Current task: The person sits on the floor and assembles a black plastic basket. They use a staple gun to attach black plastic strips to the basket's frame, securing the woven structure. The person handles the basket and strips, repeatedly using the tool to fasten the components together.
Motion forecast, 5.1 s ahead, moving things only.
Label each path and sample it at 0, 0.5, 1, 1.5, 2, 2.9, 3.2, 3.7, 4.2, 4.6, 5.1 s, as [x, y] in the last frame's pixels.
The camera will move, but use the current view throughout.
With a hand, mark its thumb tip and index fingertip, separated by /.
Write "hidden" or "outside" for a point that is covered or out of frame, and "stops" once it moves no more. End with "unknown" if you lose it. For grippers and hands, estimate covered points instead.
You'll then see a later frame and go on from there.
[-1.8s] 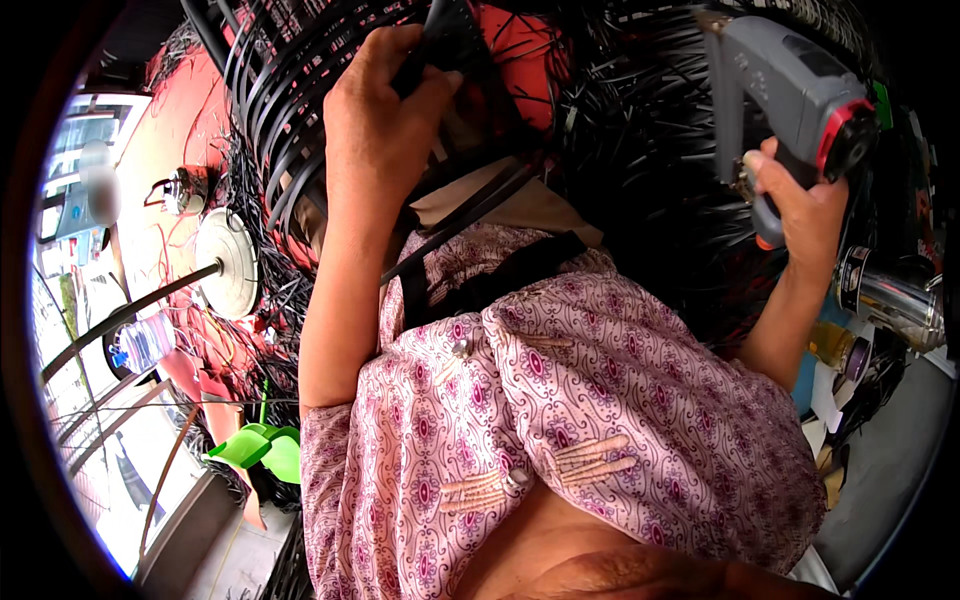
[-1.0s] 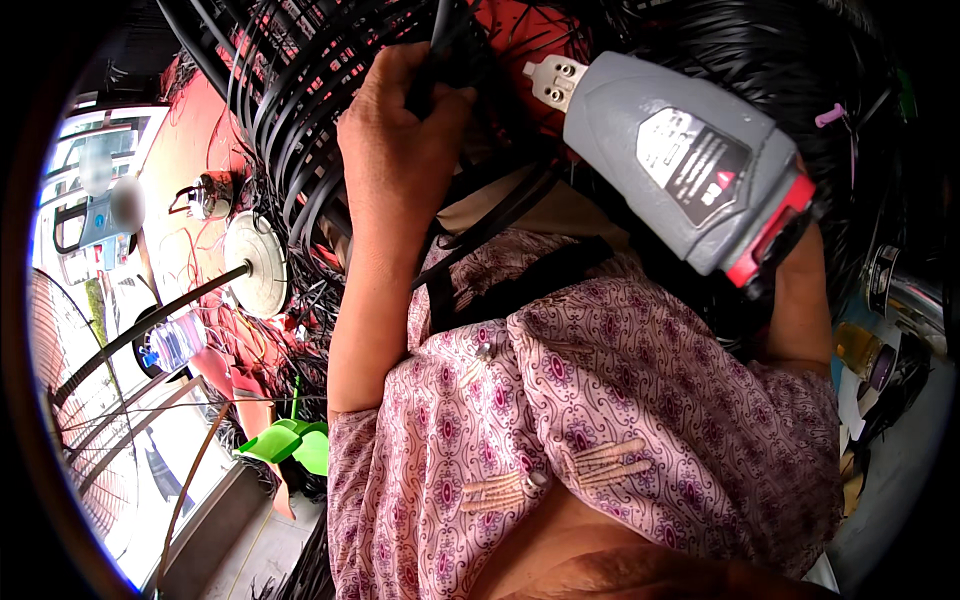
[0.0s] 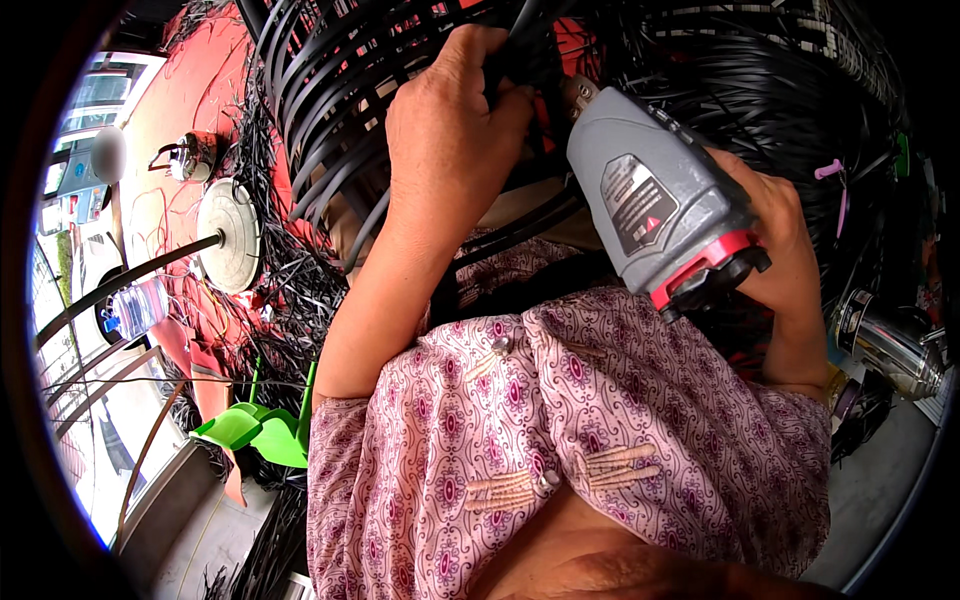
grey and red staple gun: [657, 195] [791, 130] [851, 179] [850, 222] [850, 222] [850, 222] [850, 222] [850, 222] [850, 222] [850, 222] [851, 191]
black woven plastic basket: [382, 90] [378, 92] [406, 81] [441, 56] [433, 44] [429, 45] [425, 52] [412, 64] [410, 61] [429, 23] [413, 90]
left hand: [516, 90]/[501, 44] [511, 88]/[494, 52] [489, 78]/[484, 60] [393, 75]/[397, 52] [417, 101]/[419, 87] [516, 129]/[490, 131] [517, 135]/[490, 132] [544, 121]/[508, 117] [537, 117]/[501, 114] stops
right hand: [686, 234]/[691, 142] [760, 191]/[772, 171] [835, 191]/[856, 195] [629, 89]/[602, 83] [565, 92]/[546, 96] [575, 91]/[549, 90] [575, 100]/[555, 93] [571, 102]/[551, 95] [600, 73]/[550, 88] [819, 144]/[841, 145] [836, 205]/[858, 203]

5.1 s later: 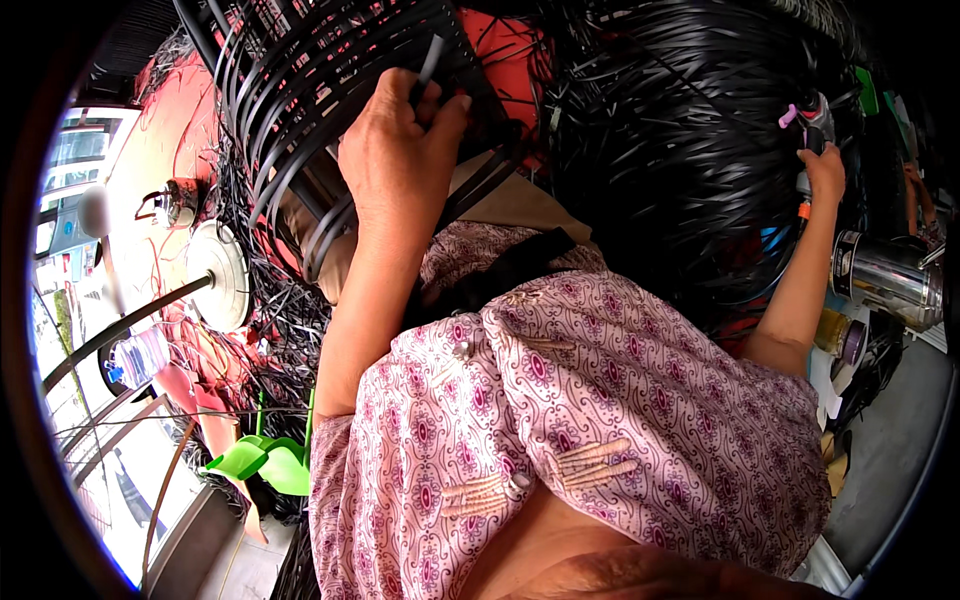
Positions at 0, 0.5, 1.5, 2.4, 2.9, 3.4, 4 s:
grey and red staple gun: [818, 132] [873, 165] [652, 133] [621, 126] [634, 131] [626, 127] [625, 130]
black woven plastic basket: [345, 97] [345, 125] [342, 144] stops
left hand: [458, 104]/[421, 103] [465, 99]/[426, 94] stops
right hand: [805, 150]/[828, 144] [875, 181]/[893, 174] [679, 196]/[679, 134] [653, 177]/[639, 122] [658, 178]/[646, 119] [653, 179]/[640, 115] [642, 176]/[625, 110]

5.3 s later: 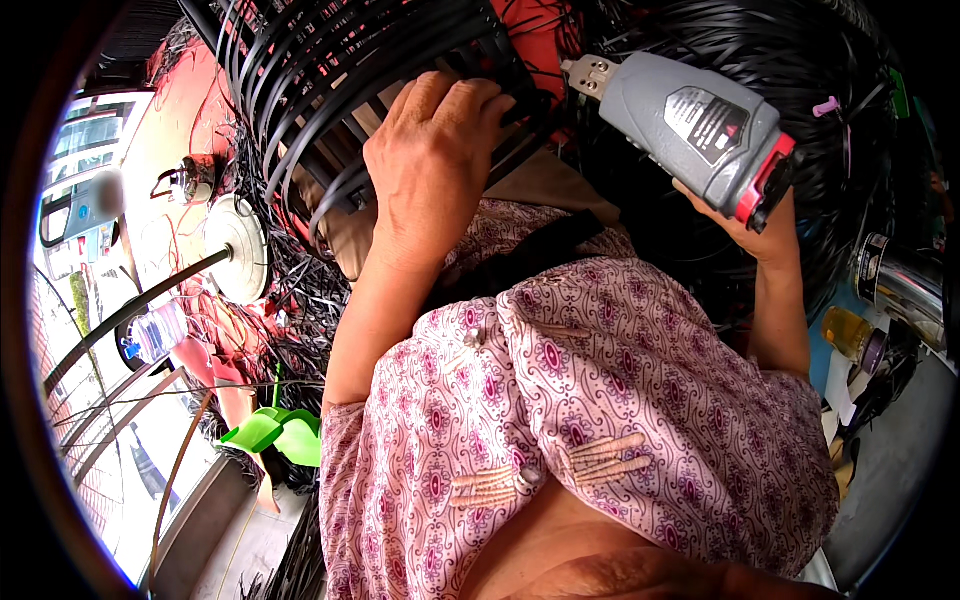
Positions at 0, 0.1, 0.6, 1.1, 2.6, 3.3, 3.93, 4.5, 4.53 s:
grey and red staple gun: [698, 132] [692, 138] [662, 140] [648, 135] [861, 190] stops
black woven plastic basket: [367, 82] [361, 84] [357, 91] [354, 92] [353, 5] [355, 18] [355, 21] stops
long black plastic strips: hidden hidden hidden hidden hidden hidden [766, 78] [817, 47] [821, 45]
left hand: [497, 105]/[489, 90] [494, 99]/[486, 85] [482, 98]/[480, 83] [488, 100]/[481, 93] [361, 179]/[349, 167] [360, 177]/[355, 166] [362, 178]/[357, 167] [349, 187]/[336, 172] [350, 189]/[337, 174]
right hand: [690, 196]/[706, 162] [695, 205]/[707, 166] [680, 183]/[678, 119] [676, 168]/[668, 107] [766, 39]/[768, 20] [777, 47]/[774, 39] [783, 63]/[778, 55] [835, 35]/[829, 30] [843, 34]/[835, 29]

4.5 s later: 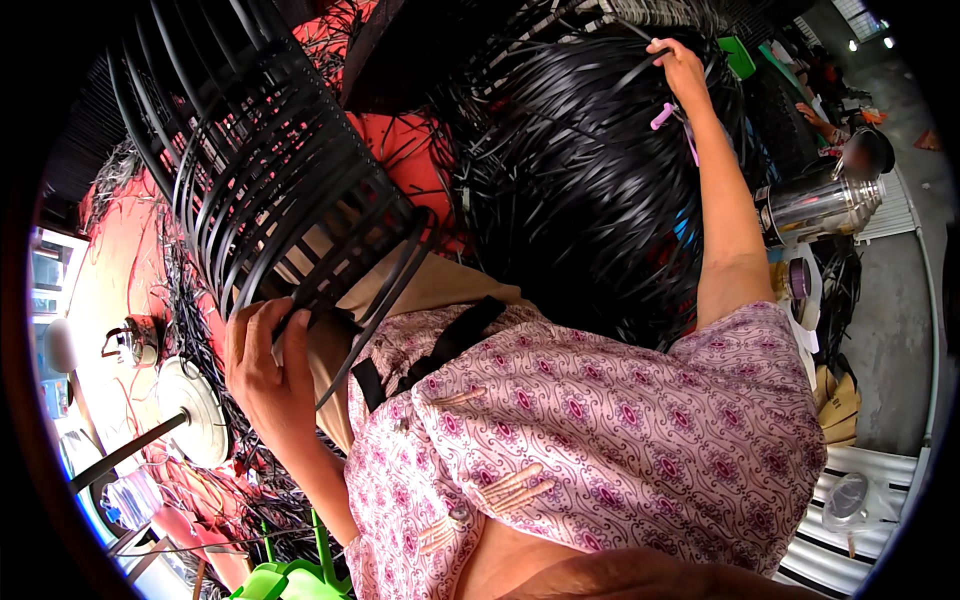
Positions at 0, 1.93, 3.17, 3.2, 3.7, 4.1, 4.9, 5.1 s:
black woven plastic basket: [278, 180] [288, 225] [288, 225] [288, 225] [288, 225] [288, 225] [273, 179] [287, 197]
long black plastic strips: [645, 66] [381, 299] [378, 267] [378, 265] [376, 266] [397, 242] [351, 211] [363, 216]
left hand: [298, 316]/[286, 305] [357, 357]/[366, 368] [362, 286]/[355, 271] [361, 285]/[356, 276] [361, 280]/[358, 276] [384, 263]/[381, 259] [347, 240]/[346, 245] [361, 235]/[358, 241]
right hand: [659, 44]/[653, 44] [438, 206]/[393, 190] [392, 260]/[373, 228] [391, 262]/[372, 230] [389, 248]/[372, 242] [407, 232]/[388, 225] [673, 126]/[700, 112] [713, 164]/[735, 158]

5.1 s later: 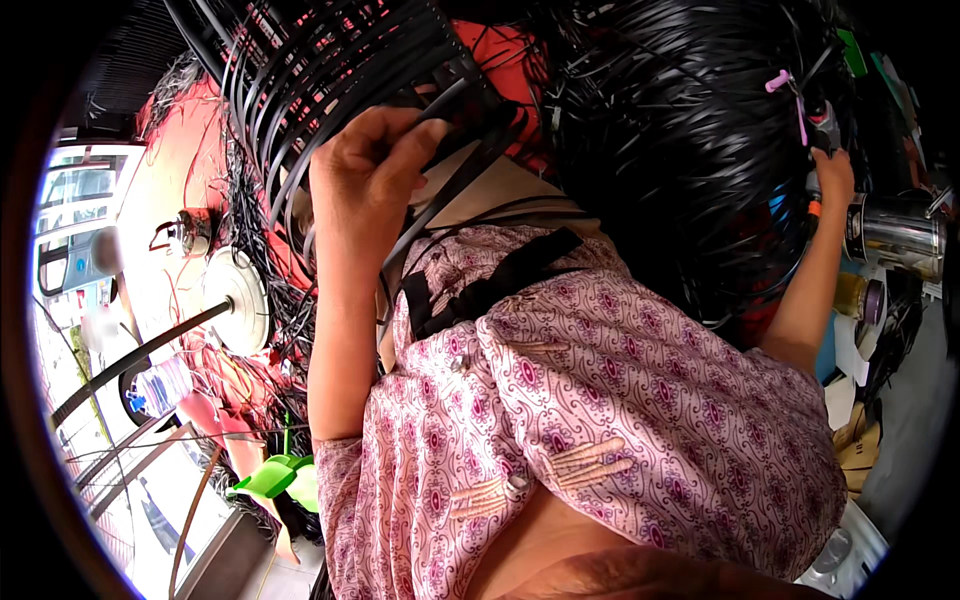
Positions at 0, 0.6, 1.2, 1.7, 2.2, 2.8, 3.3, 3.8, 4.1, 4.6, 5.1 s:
grey and red staple gun: [823, 138] [847, 143] [764, 99] [619, 109] [595, 107] [581, 111] [559, 129] [641, 94] [633, 94] [641, 109] [623, 134]
black woven plastic basket: [353, 82] [354, 99] [349, 115] [348, 130] [341, 136] [342, 139] [339, 144] [351, 120] [351, 120] [349, 123] [351, 135]
long black plastic strips: [439, 108] [439, 111] [431, 79] [428, 78] [430, 83] [430, 83] [430, 81] [357, 118] [384, 77] [440, 128] [347, 236]
left hand: [435, 127]/[430, 135] [458, 121]/[439, 119] [443, 114]/[417, 93] [445, 119]/[423, 95] [451, 119]/[429, 94] [451, 121]/[429, 97] [448, 114]/[428, 93] [383, 115]/[410, 96] [376, 85]/[413, 73] [460, 126]/[458, 103] [465, 121]/[446, 120]
right hand: [816, 147]/[838, 149] [835, 166]/[859, 164] [767, 152]/[768, 117] [649, 204]/[650, 152] [643, 189]/[645, 156] [636, 186]/[637, 155] [630, 181]/[615, 126] [657, 166]/[664, 125] [648, 166]/[661, 124] [644, 187]/[652, 151] [651, 198]/[659, 176]

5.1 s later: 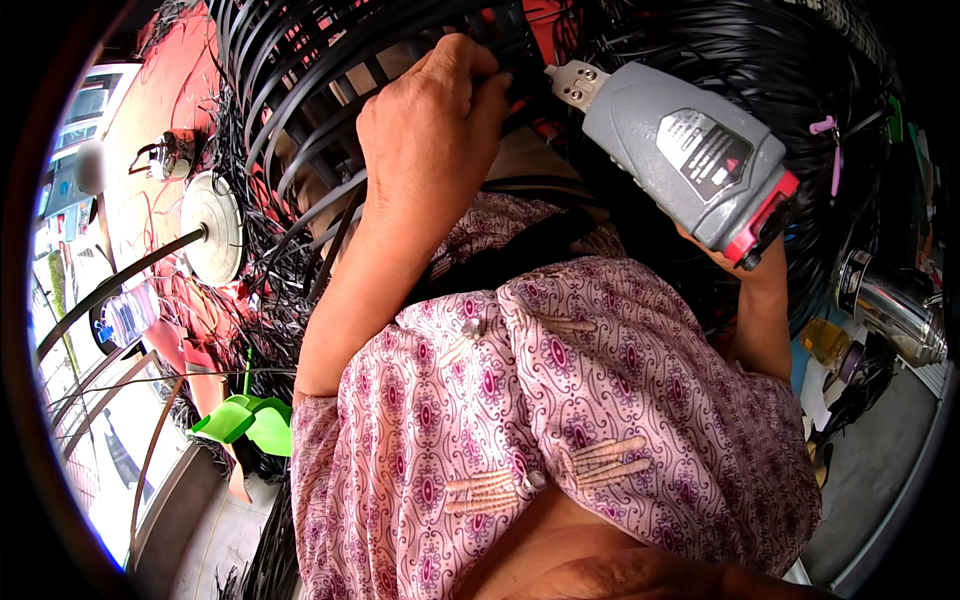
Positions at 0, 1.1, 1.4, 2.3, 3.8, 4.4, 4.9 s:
grey and red staple gun: [687, 153] [666, 139] [663, 137] [865, 179] [851, 197] stops
black woven plastic basket: [360, 75] [365, 88] [364, 87] [362, 50] outside [373, 22] [272, 2]
long black plastic strips: [338, 195] [340, 190] [339, 188] [325, 211] hidden hidden hidden
left hand: [501, 83]/[480, 77] [502, 82]/[481, 66] [501, 83]/[481, 62] [485, 149]/[463, 62] [259, 201]/[202, 162] [305, 144]/[296, 98] [169, 158]/[156, 146]
right hand: [681, 214]/[695, 194] [676, 207]/[693, 186] [673, 210]/[690, 186] [853, 174]/[864, 165] outside outside outside

